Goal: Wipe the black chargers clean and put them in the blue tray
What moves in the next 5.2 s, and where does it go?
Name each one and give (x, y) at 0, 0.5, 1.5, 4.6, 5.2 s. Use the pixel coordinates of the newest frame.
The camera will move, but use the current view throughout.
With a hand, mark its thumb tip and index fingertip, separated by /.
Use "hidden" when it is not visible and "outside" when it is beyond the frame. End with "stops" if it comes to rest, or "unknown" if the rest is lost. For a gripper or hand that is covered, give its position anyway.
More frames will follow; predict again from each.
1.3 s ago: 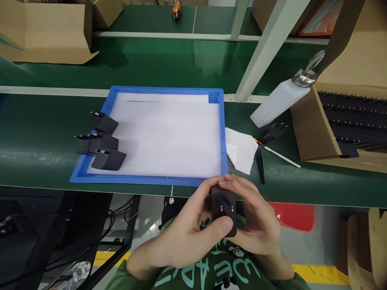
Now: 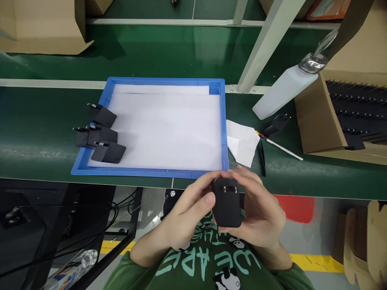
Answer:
black charger: (227, 202) (233, 195) (244, 205) hidden hidden
black charger: (109, 152) (109, 152) (109, 152) (122, 136) (197, 148)
black charger: (103, 137) (103, 137) (103, 137) (110, 132) (191, 141)
left hand: (215, 190)/(233, 175) (222, 190)/(236, 196) (240, 224)/(214, 207) (128, 141)/(108, 129) (201, 151)/(187, 130)
right hand: (217, 228)/(236, 175) (233, 219)/(238, 169) (267, 209)/(220, 181) unknown

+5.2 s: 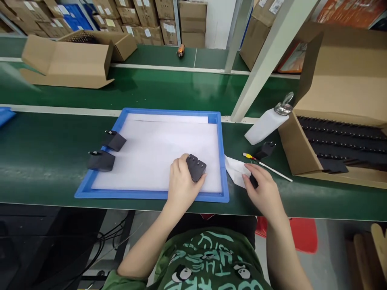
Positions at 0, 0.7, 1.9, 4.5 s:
white wiping cloth: (237, 171) hidden (284, 109) (294, 113)
white pump dispenser bottle: (267, 124) (267, 124) (259, 132) (265, 130)
left hand: (202, 173)/(190, 154) (212, 168)/(209, 148) (266, 127)/(261, 121) (274, 136)/(268, 109)

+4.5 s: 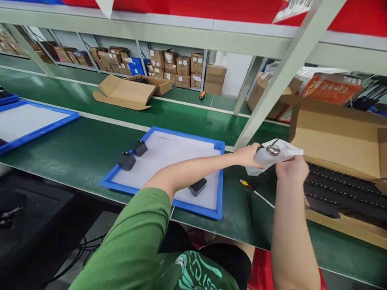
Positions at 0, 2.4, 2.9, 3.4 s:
black charger: (196, 188) (226, 228) (226, 233) (228, 222)
white wiping cloth: (281, 151) (239, 220) (233, 217) hidden
left hand: (265, 167)/(262, 146) (230, 235)/(218, 198) (230, 235)/(229, 202) (233, 225)/(229, 198)
right hand: (296, 138)/(291, 138) (232, 224)/(226, 222) (230, 232)/(218, 214) unknown

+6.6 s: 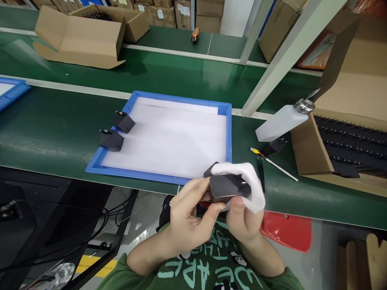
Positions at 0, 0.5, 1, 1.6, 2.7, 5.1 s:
black charger: (229, 187) (216, 178) (223, 192) (223, 197) (225, 219) (209, 211)
white wiping cloth: (248, 179) (244, 172) (240, 166) (232, 184) (234, 205) (227, 231)
left hand: (222, 202)/(221, 180) (214, 185)/(219, 172) (240, 227)/(233, 192) (232, 216)/(235, 186) (236, 244)/(236, 202) (200, 220)/(216, 208)

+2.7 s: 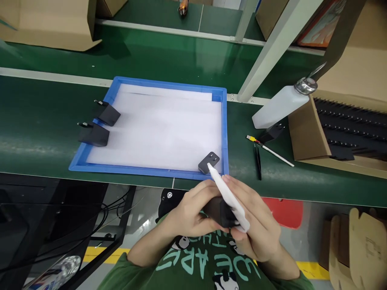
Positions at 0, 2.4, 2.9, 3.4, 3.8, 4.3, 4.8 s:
black charger: (221, 212) (204, 205) (203, 195) (204, 184) (209, 192) (211, 200) (206, 200)
white wiping cloth: (230, 198) (223, 226) (213, 224) (202, 222) (219, 212) (222, 221) (264, 200)
left hand: (233, 236)/(233, 193) (194, 216)/(211, 202) (192, 199)/(209, 188) (201, 207)/(215, 186) (211, 223)/(217, 189) (209, 238)/(218, 193) (179, 227)/(210, 188)
right hand: (236, 236)/(226, 190) (225, 223)/(217, 195) unknown

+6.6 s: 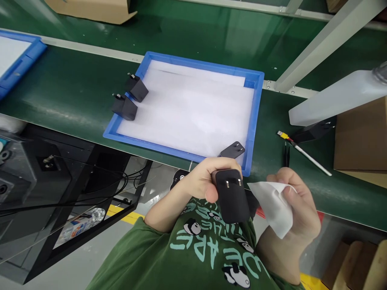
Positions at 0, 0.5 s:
black charger: (232, 196) (228, 183)
white wiping cloth: (273, 205) (271, 178)
left hand: (204, 208)/(234, 187) (241, 217)/(231, 170)
right hand: (282, 186)/(281, 192) (276, 164)/(274, 168)

